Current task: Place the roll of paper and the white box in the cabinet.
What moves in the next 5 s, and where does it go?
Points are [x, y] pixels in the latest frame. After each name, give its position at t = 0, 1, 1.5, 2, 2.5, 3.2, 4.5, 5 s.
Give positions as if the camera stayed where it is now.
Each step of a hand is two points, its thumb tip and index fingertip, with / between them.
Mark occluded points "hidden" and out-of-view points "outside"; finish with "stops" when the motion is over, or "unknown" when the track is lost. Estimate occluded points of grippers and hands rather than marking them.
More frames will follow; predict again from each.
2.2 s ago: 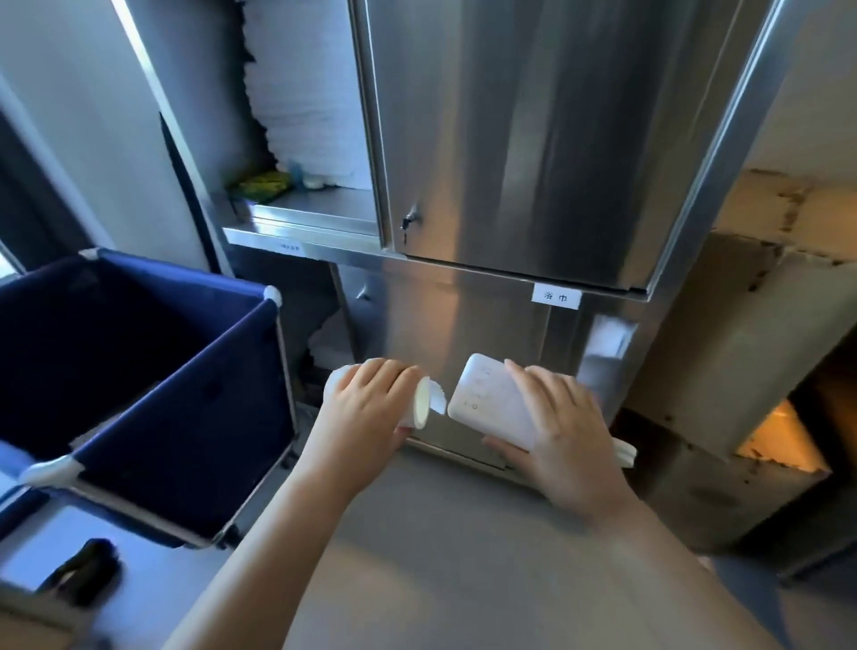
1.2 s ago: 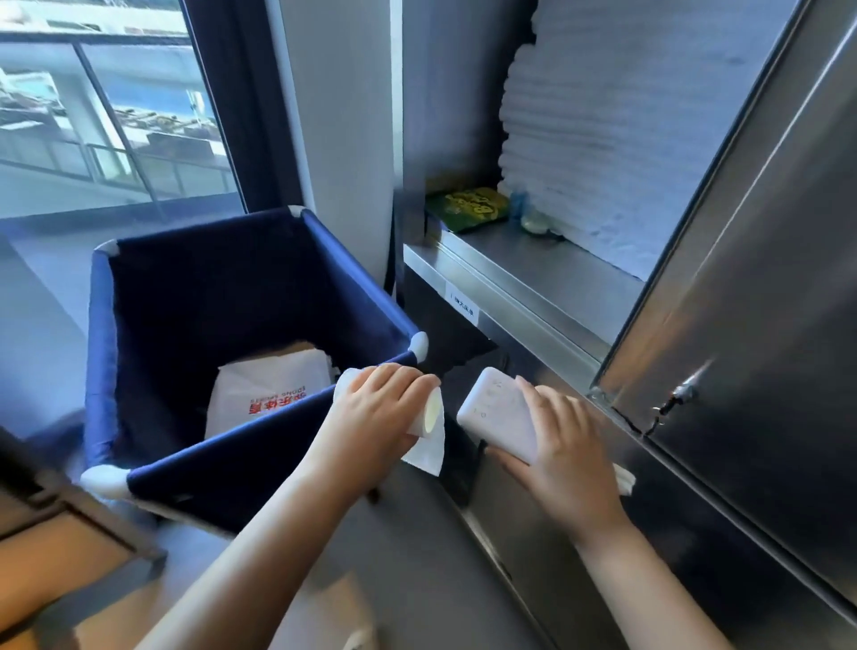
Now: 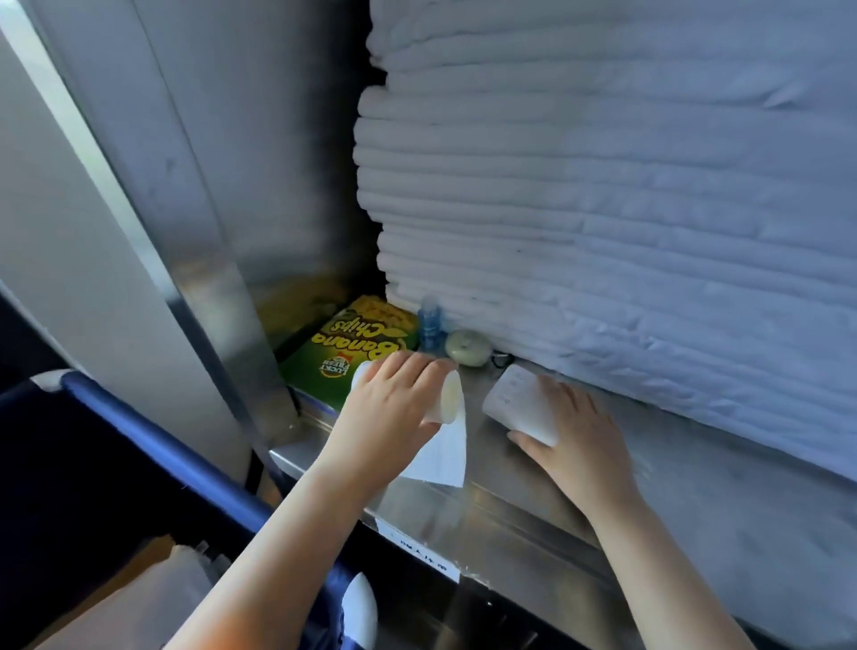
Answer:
white paper roll: [426, 394] [472, 371] [463, 378] [461, 382] [469, 382] [476, 385] [441, 366] [428, 357]
white box-shaped power bank: [528, 405] [561, 396] stops
left hand: [433, 425]/[448, 370] [486, 389]/[480, 335] [486, 373]/[465, 339] [451, 379]/[469, 351] [471, 379]/[471, 351] [462, 382]/[471, 355] [450, 353]/[454, 345] [409, 364]/[431, 333]
right hand: [512, 439]/[539, 385] [514, 407]/[517, 355] [530, 395]/[532, 364] [532, 402]/[542, 409] [509, 415]/[525, 426] [492, 408]/[498, 400] [452, 417]/[451, 387] [444, 413]/[439, 379]

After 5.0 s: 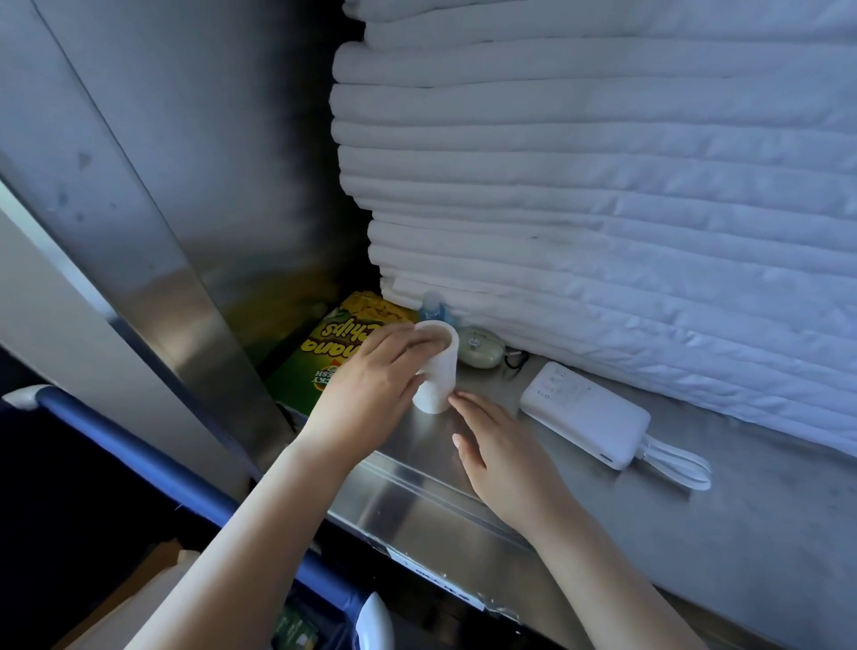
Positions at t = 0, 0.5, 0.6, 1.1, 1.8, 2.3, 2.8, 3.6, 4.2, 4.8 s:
white paper roll: [434, 367] [434, 337] stops
white box-shaped power bank: [585, 414] [585, 414] [585, 414] [579, 411] [576, 411] [570, 424] [568, 422] [565, 400] [556, 377] [556, 385]
left hand: [413, 376]/[436, 339] [433, 344]/[429, 311] [438, 343]/[432, 311] [523, 413]/[537, 375] [521, 433]/[533, 377] [511, 428]/[539, 395] [522, 421]/[539, 398] [521, 431]/[536, 387] [530, 424]/[545, 369] [516, 469]/[516, 419]
right hand: [456, 429]/[448, 388] [459, 390]/[449, 356] [474, 397]/[464, 363] [573, 458]/[580, 412] [585, 453]/[585, 408] [579, 433]/[564, 394] [590, 467]/[582, 415] [554, 430]/[574, 380] [557, 408]/[569, 366] [579, 480]/[598, 431]

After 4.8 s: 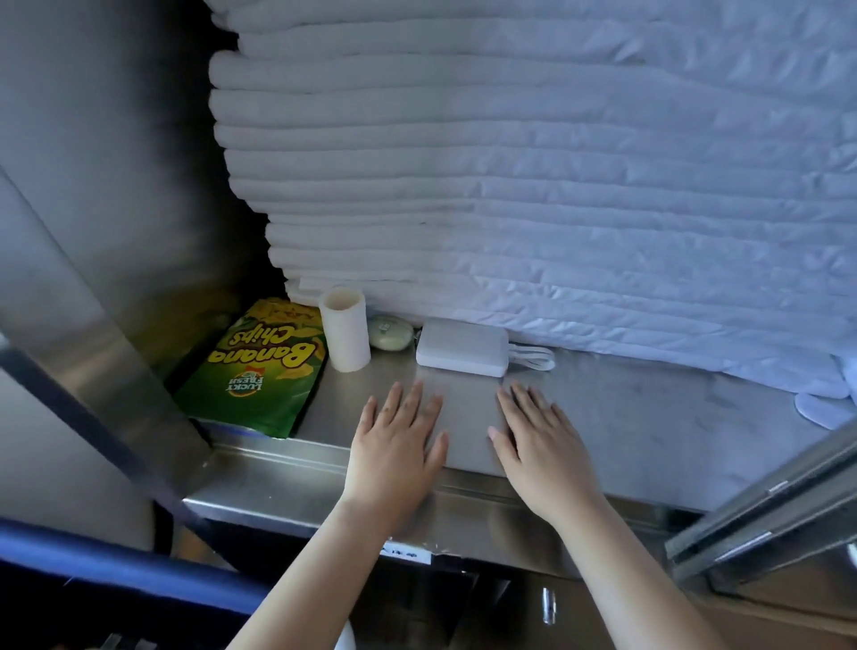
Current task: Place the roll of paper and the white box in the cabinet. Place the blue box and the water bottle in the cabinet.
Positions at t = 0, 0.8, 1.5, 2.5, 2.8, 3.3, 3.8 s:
left hand: [440, 426]/[434, 386] outside unknown
right hand: [492, 423]/[501, 381] outside unknown

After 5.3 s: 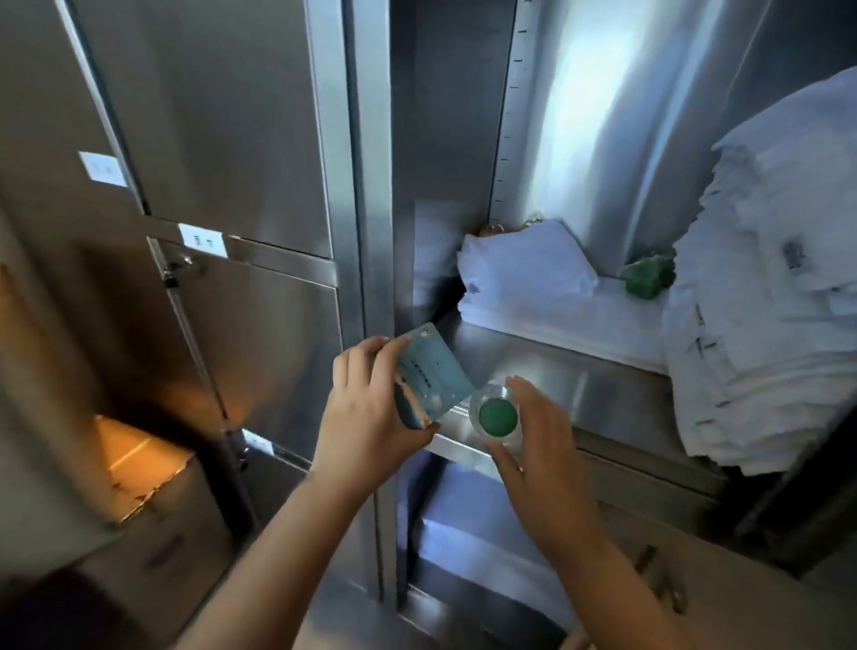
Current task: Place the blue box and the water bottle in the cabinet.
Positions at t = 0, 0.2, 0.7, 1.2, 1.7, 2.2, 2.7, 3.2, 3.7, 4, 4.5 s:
small blue box: [428, 375] [275, 413] hidden hidden hidden hidden hidden hidden hidden hidden hidden
green-capped water bottle: [497, 414] [360, 436] hidden hidden hidden hidden hidden hidden hidden hidden hidden
left hand: [431, 422]/[402, 343] [283, 468]/[233, 379] unknown
right hand: [484, 435]/[502, 381] [346, 469]/[365, 398] unknown

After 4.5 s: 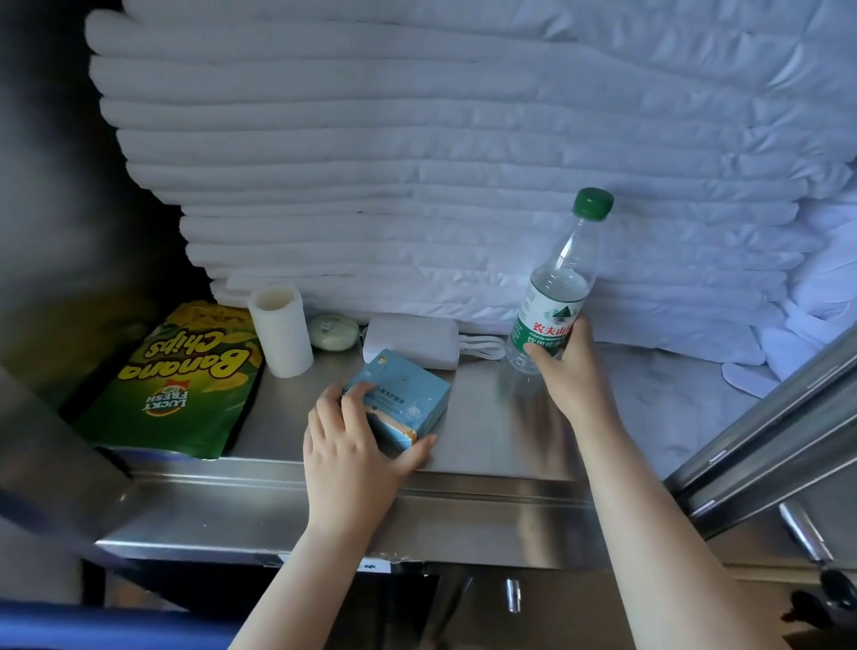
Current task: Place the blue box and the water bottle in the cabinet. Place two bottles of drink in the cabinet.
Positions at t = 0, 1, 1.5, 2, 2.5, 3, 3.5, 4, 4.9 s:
small blue box: [399, 398] [393, 400] [295, 393] [294, 393] [287, 385] [287, 385] [287, 385] hidden hidden
left hand: [430, 431]/[364, 392] [366, 443]/[365, 411] [247, 429]/[247, 398] [244, 428]/[246, 395] [336, 447]/[341, 400] [461, 508]/[430, 459] outside unknown
right hand: [527, 345]/[553, 320] [428, 437]/[411, 400] [324, 428]/[301, 391] [327, 434]/[299, 390] [386, 434]/[392, 393] [491, 520]/[497, 455] outside unknown

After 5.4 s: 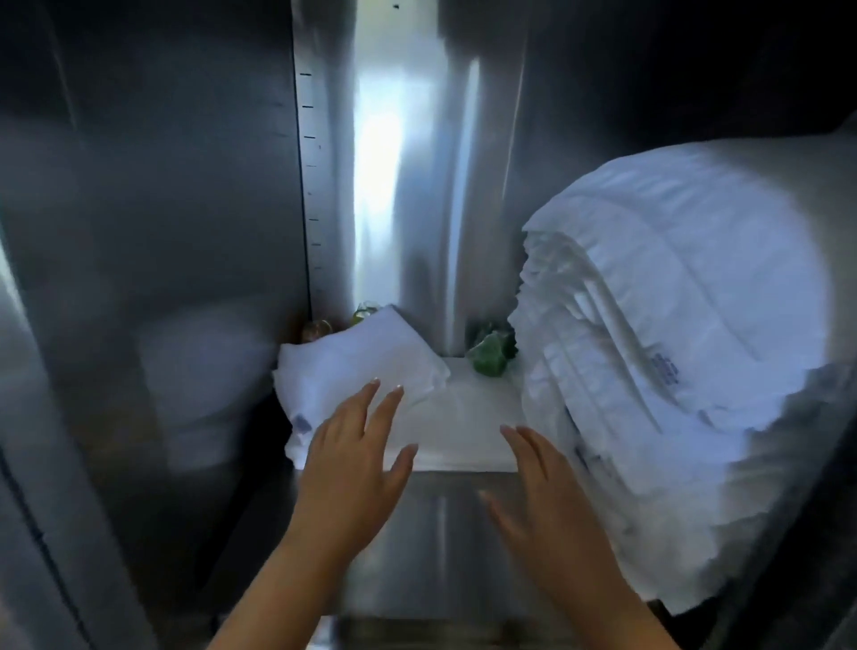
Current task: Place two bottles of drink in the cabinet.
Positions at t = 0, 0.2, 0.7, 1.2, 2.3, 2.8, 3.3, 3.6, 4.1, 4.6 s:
orange drink bottle: [316, 331] [316, 331] [316, 331] hidden [331, 297] [370, 321] [410, 486] outside hidden hidden
yellow drink bottle: [363, 315] [363, 315] [363, 315] [361, 315] [368, 294] [407, 323] [458, 465] [417, 588] hidden hidden
left hand: [409, 455]/[395, 396] [413, 379]/[397, 338] [397, 375]/[391, 366] [337, 323]/[315, 300] [338, 309]/[324, 278] [378, 307]/[381, 299] [409, 435]/[398, 422] [302, 632]/[284, 589] unknown
right hand: [477, 491]/[499, 424] [454, 413]/[476, 366] [399, 346]/[401, 318] [353, 309]/[376, 291] [364, 302]/[371, 289] [397, 312]/[402, 292] [447, 437]/[442, 415] [396, 557]/[396, 531] unknown

